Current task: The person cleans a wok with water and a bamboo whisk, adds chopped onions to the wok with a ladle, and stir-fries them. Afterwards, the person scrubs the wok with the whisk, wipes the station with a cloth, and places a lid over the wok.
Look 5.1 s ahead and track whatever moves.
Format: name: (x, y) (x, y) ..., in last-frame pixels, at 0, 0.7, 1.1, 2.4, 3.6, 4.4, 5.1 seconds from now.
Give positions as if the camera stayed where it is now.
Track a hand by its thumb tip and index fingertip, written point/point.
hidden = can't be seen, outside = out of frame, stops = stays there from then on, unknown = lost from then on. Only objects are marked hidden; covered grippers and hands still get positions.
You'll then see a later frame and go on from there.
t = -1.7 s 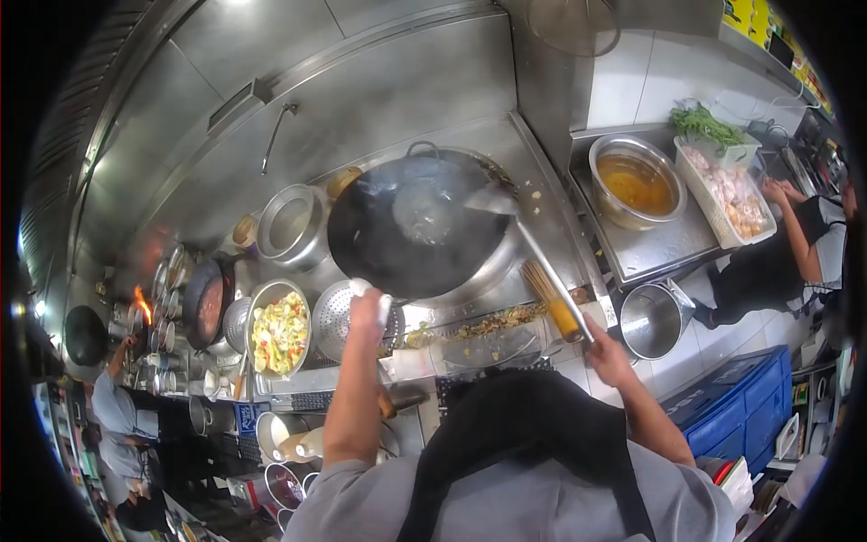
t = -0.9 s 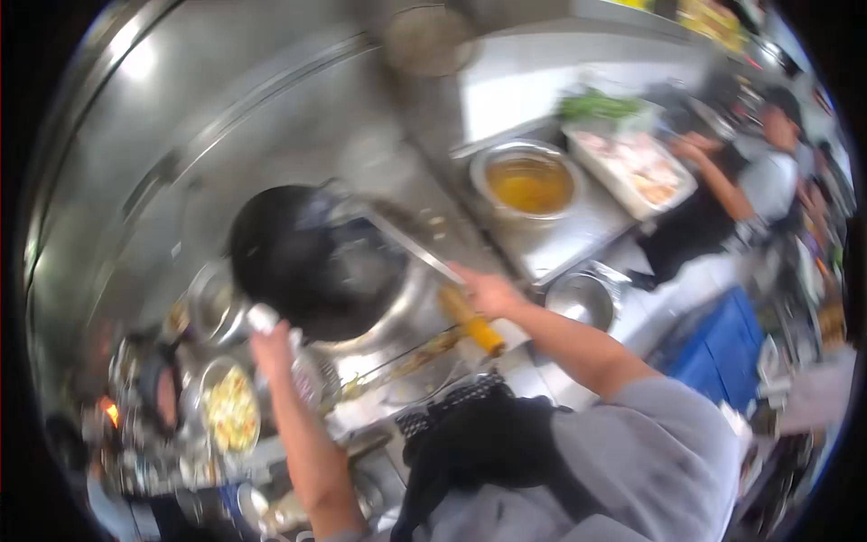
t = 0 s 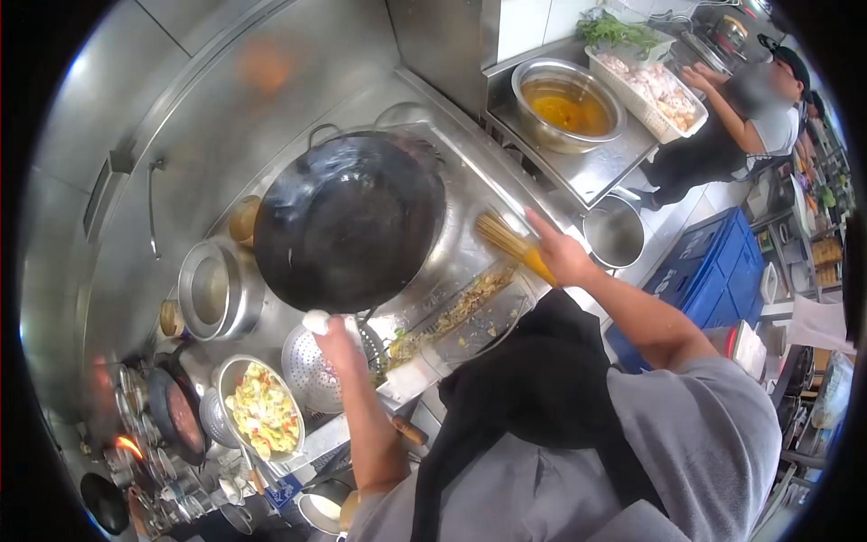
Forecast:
large black wok: (349, 222) (361, 204) (355, 213) (346, 216) (348, 211) stops
long steel ladle with wooden grip: (488, 176) (534, 229) stops
bamboo whisk with yellow handle: (518, 247) (518, 247) (532, 246) (319, 199) (367, 257) (368, 80) (475, 42)
small crumpled white cloth: (325, 324) (376, 321) (381, 300) (408, 278) (409, 278) (402, 281) (412, 327)
left hand: (339, 312)/(330, 304) (366, 294)/(384, 293) (383, 290)/(382, 288) (384, 286)/(377, 286) (385, 286)/(381, 292) (380, 289)/(374, 292) (401, 345)/(386, 330)
right hand: (546, 253)/(533, 210) (566, 256)/(556, 232) (555, 254)/(537, 240) (323, 230)/(322, 201) (377, 249)/(359, 230) (358, 125)/(370, 102) (472, 104)/(484, 67)

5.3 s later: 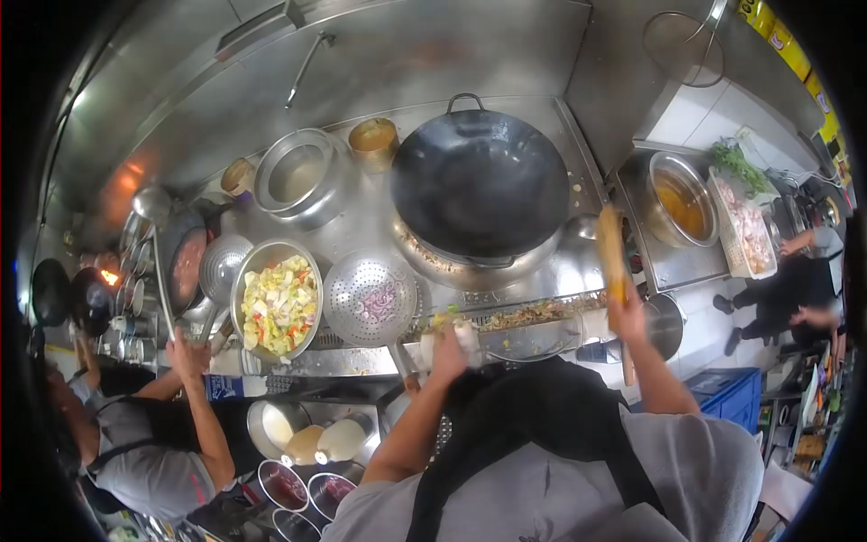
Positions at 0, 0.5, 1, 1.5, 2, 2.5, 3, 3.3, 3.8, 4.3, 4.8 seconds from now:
bamboo whisk with yellow handle: (614, 257) (589, 295) stops
small crumpled white cloth: (458, 337) (444, 328) (452, 313) (452, 313) (452, 313) (456, 307) (452, 301) (452, 341) (460, 352) stops
thin white-gray towel sheet: hidden hidden (514, 349) (514, 349) (514, 349) (514, 349) (513, 356) (513, 361) (512, 369) (511, 360) (511, 360)
left hand: (465, 346)/(452, 321) (499, 337)/(467, 327) unknown
right hand: (614, 292)/(630, 270) (611, 334)/(616, 307) (644, 371)/(641, 354) (580, 479)/(570, 469) (591, 479)/(584, 466) (582, 406)/(576, 392) (589, 392)/(581, 384) (577, 382)/(573, 362) (541, 451)/(531, 447) (617, 444)/(610, 431) (620, 430)/(613, 418)

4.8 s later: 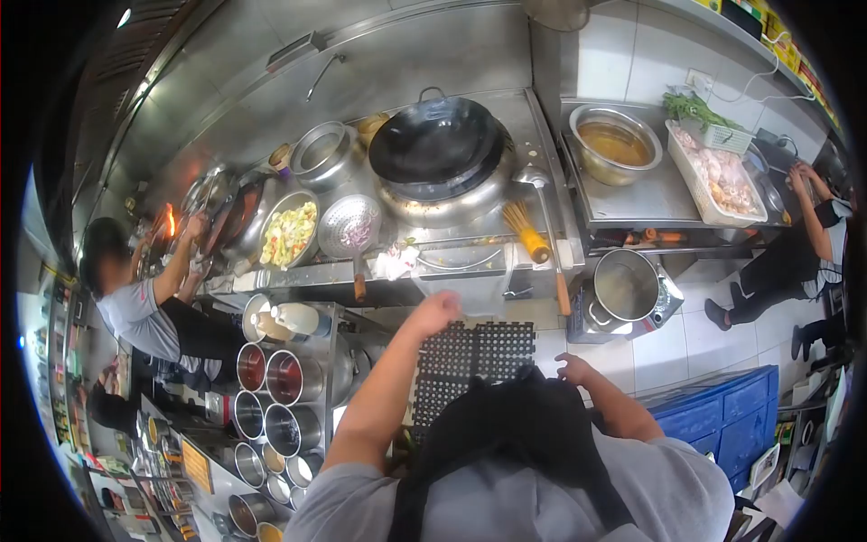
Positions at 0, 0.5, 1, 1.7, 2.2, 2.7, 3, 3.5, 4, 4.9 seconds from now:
left hand: (456, 310)/(455, 299) (461, 224)/(454, 216) (423, 187)/(417, 174) (412, 177)/(413, 176) (428, 248)/(430, 245) unknown
right hand: (561, 372)/(556, 359) (616, 402)/(613, 393) (579, 368)/(582, 357) (562, 354)/(564, 344) (652, 92)/(645, 75) unknown

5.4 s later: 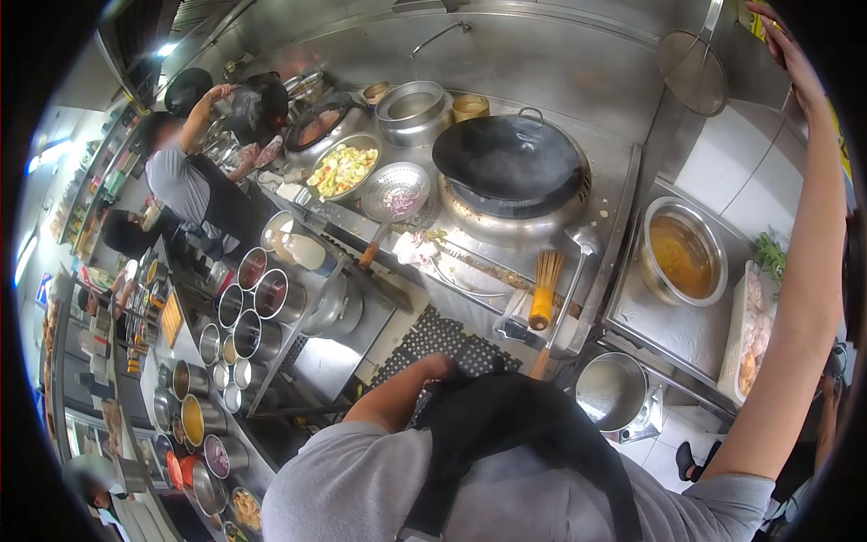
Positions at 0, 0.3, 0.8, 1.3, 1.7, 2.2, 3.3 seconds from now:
left hand: (444, 375)/(453, 370) (440, 374)/(450, 367) (439, 371)/(442, 367) (446, 378)/(453, 371) (439, 375)/(444, 374) (432, 375)/(436, 374) unknown

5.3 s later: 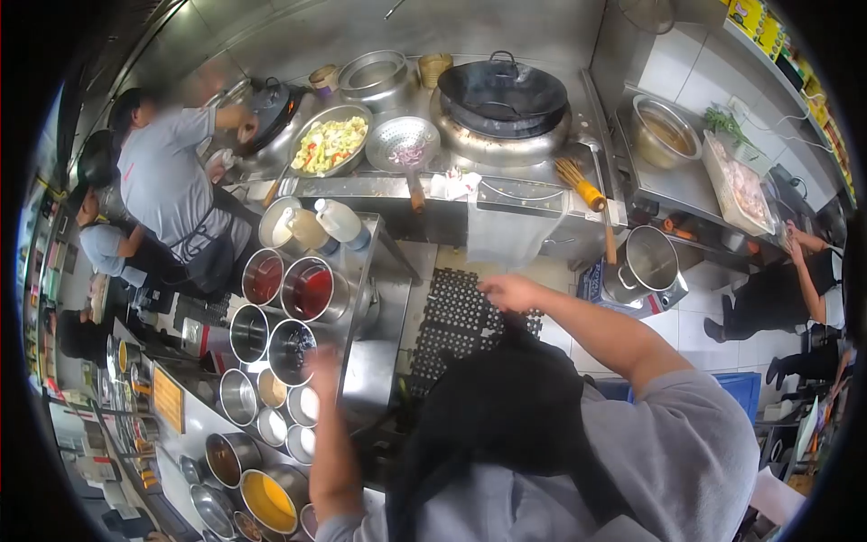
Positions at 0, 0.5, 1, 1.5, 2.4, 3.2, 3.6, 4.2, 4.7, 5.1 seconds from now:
small crumpled white cloth: (458, 183) (458, 183) (458, 183) (458, 183) (458, 183) (458, 183) (465, 180) (463, 183) (468, 172) (476, 295)
right hand: (490, 301)/(481, 294) (441, 345)/(438, 348) (426, 357)/(425, 359) (433, 355)/(431, 358) (450, 340)/(445, 345) (614, 316)/(613, 317) (609, 295)/(607, 295) (589, 348)/(585, 352) (612, 342)/(610, 341) (635, 364)/(631, 365)

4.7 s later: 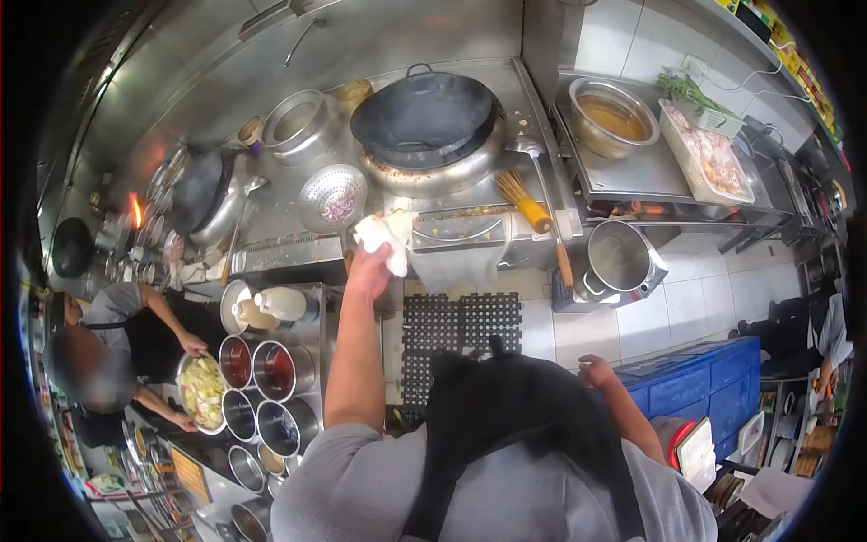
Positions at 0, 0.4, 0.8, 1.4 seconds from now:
small crumpled white cloth: (383, 240) (433, 343) (423, 408) (450, 358)
left hand: (390, 245)/(386, 221) (443, 355)/(434, 349) (433, 403)/(432, 409) (466, 354)/(458, 359)
right hand: (579, 368)/(577, 364) (609, 380)/(606, 380) (591, 368)/(588, 362) (601, 371)/(599, 370)

